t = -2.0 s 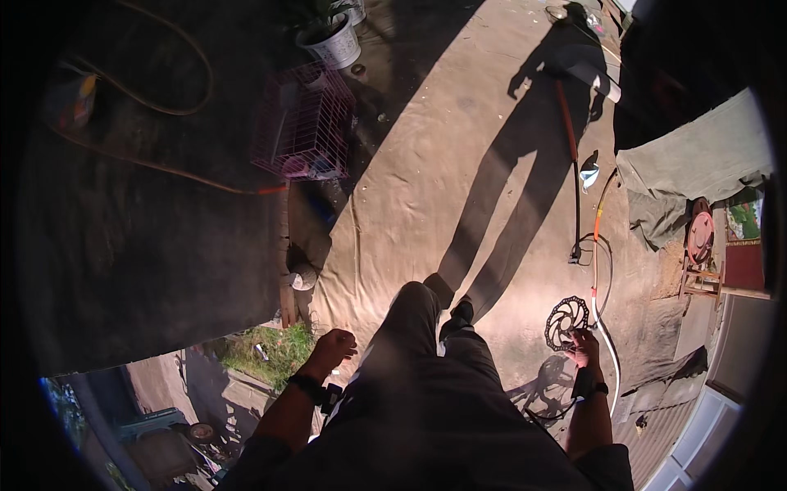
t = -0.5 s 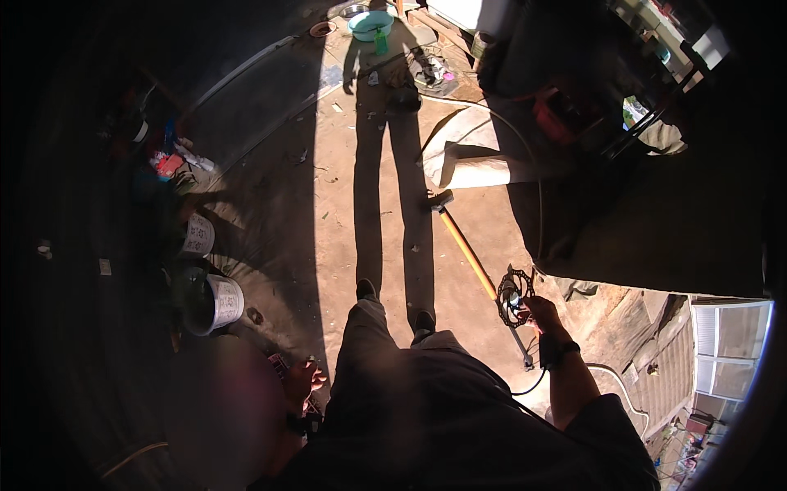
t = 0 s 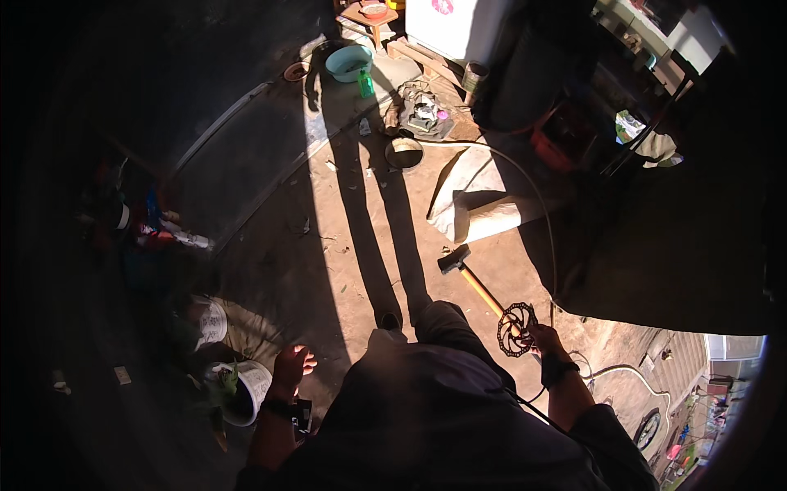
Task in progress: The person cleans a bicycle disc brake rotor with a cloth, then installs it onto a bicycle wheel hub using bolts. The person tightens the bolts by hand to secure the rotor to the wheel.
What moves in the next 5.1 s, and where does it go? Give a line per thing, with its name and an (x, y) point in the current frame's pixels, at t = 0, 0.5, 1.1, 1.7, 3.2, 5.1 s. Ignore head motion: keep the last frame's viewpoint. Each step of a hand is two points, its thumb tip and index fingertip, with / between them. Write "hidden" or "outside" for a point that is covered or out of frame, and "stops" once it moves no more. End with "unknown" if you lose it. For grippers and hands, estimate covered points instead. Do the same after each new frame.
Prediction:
metal disc brake rotor: (516, 329) (482, 242) (464, 194) (443, 191) (403, 140) (435, 142)
white cloth: (424, 113) (424, 113) (424, 113) (424, 113) (428, 109) (426, 132)
gray steel wool scrubber: hidden (427, 108) (427, 108) (427, 108) (423, 117) (391, 70)
left hand: (306, 348)/(307, 348) (285, 278)/(286, 280) (274, 164)/(274, 168) (318, 98)/(317, 103) (418, 115)/(422, 113) (396, 50)/(398, 48)
right hand: (525, 323)/(523, 331) (486, 236)/(485, 245) (468, 190)/(464, 200) (449, 190)/(444, 198) (399, 139)/(402, 142) (427, 138)/(420, 140)

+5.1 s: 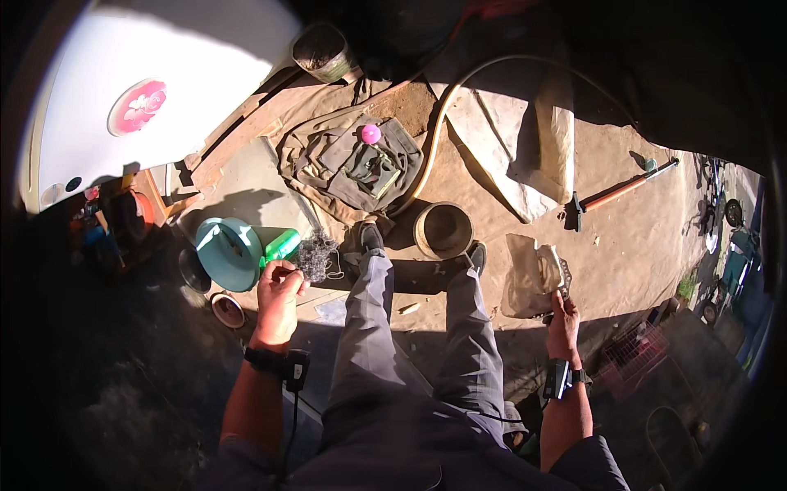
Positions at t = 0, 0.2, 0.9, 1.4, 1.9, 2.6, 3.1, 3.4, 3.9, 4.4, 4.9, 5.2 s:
metal disc brake rotor: (559, 277) (561, 291) (542, 348) (557, 395) (602, 415) (652, 418) (687, 394) (706, 378) (731, 349) (756, 287) (763, 249) (764, 233)
white cloth: (530, 276) (531, 293) (546, 370) (561, 394) (562, 433) (656, 405) (698, 375) (721, 361) (742, 337) (757, 273) hidden hidden
gray steel wool scrubber: (316, 255) (355, 181) (355, 181) (355, 181) hidden hidden hidden hidden hidden hidden hidden hidden
left hand: (300, 274)/(293, 269) (347, 270)/(341, 265) (508, 344)/(510, 334) (546, 374)/(551, 366) (553, 419)/(561, 397) (652, 400)/(657, 388) (693, 371)/(695, 364) (712, 358)/(712, 357) (734, 333)/(735, 333) (753, 270)/(749, 270) (765, 230)/(762, 234) unknown
right hand: (554, 291)/(548, 298) (554, 311)/(547, 315) (542, 386)/(537, 375) (544, 426)/(552, 410) (609, 423)/(596, 425) (652, 430)/(647, 429) (685, 406)/(681, 404) (708, 382)/(702, 384) (735, 345)/(730, 350) (758, 293)/(754, 295) (765, 259)/(762, 259) (764, 243)/(761, 241)

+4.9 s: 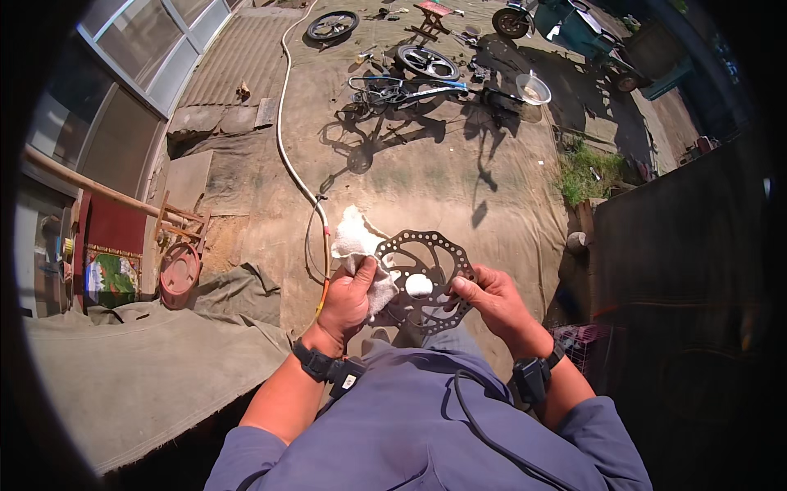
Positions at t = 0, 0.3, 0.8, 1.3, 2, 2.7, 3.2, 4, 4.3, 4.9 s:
metal disc brake rotor: (421, 282) (416, 188) (280, 206) (256, 168) (244, 78) (282, 17) outside outside outside outside
white cloth: (363, 258) (369, 157) (260, 216) (243, 175) (235, 79) (274, 13) outside outside outside outside
left hand: (370, 259)/(383, 264) (379, 171)/(384, 178) (258, 208)/(260, 208) (245, 170)/(242, 169) (238, 79)/(238, 79) (275, 14)/(276, 14) outside outside outside outside
right hand: (460, 276)/(454, 289) (456, 172)/(455, 174) (419, 101)/(426, 107) (413, 96)/(417, 105) (370, 50)/(373, 57) (366, 18)/(368, 21) (370, 6)/(370, 10) (415, 5)/(413, 8) outside/(426, 2) outside

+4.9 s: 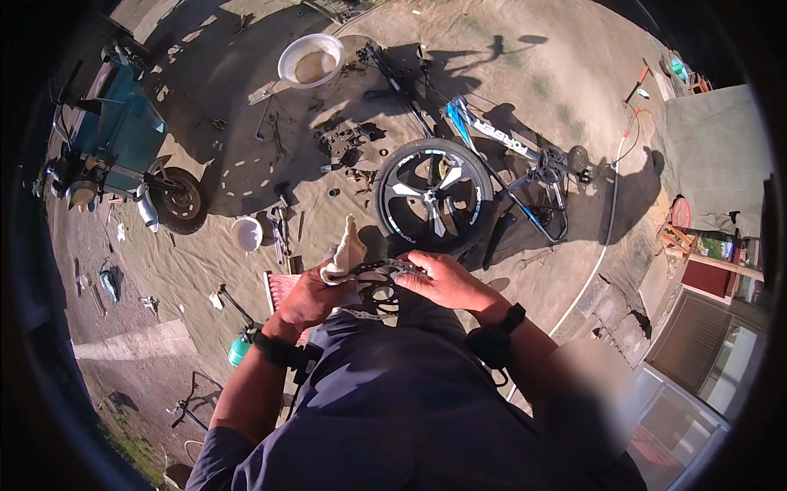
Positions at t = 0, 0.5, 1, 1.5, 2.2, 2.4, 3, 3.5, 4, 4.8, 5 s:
metal disc brake rotor: (382, 287) (369, 245) (383, 238) (409, 217) (402, 235) (401, 227) (385, 233) (406, 229) (390, 234) stops
white cloth: (346, 255) (368, 204) (378, 195) (378, 183) (383, 208) (388, 198) (379, 221) (385, 207) (384, 213) (388, 216) (387, 230)
left hand: (355, 285)/(361, 269) (369, 217)/(371, 224) (380, 198)/(379, 205) (377, 178)/(387, 165) (392, 200)/(399, 193) (392, 190)/(395, 183) (391, 211)/(394, 206) (383, 197)/(389, 192) (388, 207)/(390, 199) (388, 221)/(390, 215) (384, 232)/(389, 228)
right hand: (400, 284)/(402, 265) (397, 238)/(393, 246) (399, 233)/(395, 238) (434, 218)/(427, 215) (417, 246)/(420, 235) (413, 235)/(419, 223) (390, 240)/(401, 221) (412, 243)/(430, 228) (389, 247)/(410, 223) (381, 244)/(401, 217) (384, 247)/(402, 221)

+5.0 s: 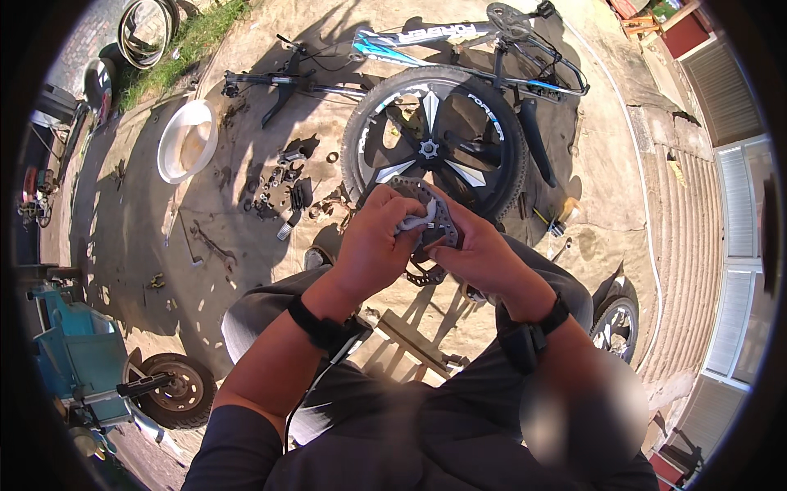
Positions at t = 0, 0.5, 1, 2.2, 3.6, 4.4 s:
metal disc brake rotor: (421, 228) (430, 195) (433, 187) (422, 204) (428, 211) (428, 216)
white cloth: (417, 220) (431, 244) (426, 272) (432, 207) (351, 181) (355, 181)
left hand: (416, 228)/(418, 213) (422, 247)/(426, 231) (421, 264)/(425, 250) (412, 212)/(425, 193) (340, 166)/(335, 156) (356, 173)/(352, 163)
right hand: (436, 253)/(426, 188) (456, 221)/(458, 155) (463, 211)/(464, 153) (439, 218)/(431, 190) (457, 216)/(445, 191) (445, 217)/(446, 195)

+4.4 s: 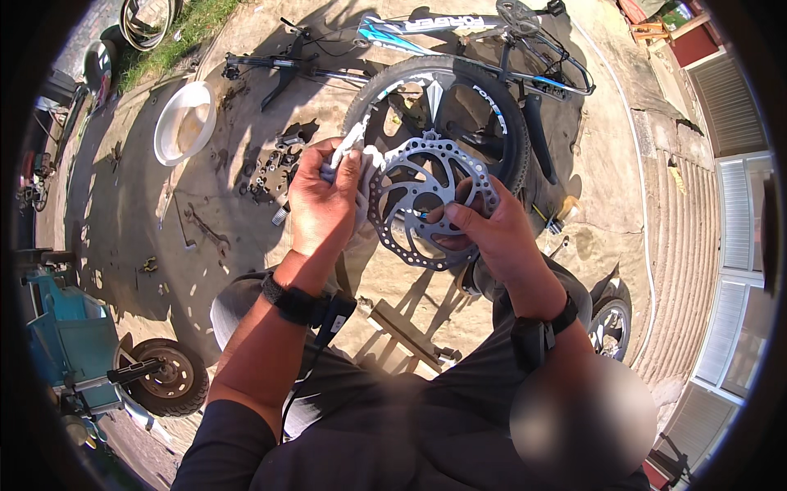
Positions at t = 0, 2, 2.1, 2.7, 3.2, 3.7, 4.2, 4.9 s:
metal disc brake rotor: (430, 205) (443, 185) (452, 180) (428, 189) (431, 201) (428, 202) (438, 196) (437, 201)
white cloth: (357, 166) (372, 175) (367, 173) (367, 218) (409, 180) (408, 184) (376, 166) (397, 176)
left hand: (358, 157)/(355, 147) (383, 180)/(383, 162) (370, 172)/(368, 158) (351, 160)/(375, 152) (398, 185)/(397, 172) (394, 185)/(399, 175) (369, 165)/(369, 156) (394, 182)/(394, 168)
right hand: (449, 207)/(450, 185) (464, 194)/(459, 167) (470, 187)/(465, 160) (475, 189)/(457, 174) (446, 208)/(449, 170) (451, 208)/(451, 172) (459, 200)/(461, 167) (463, 201)/(464, 171)

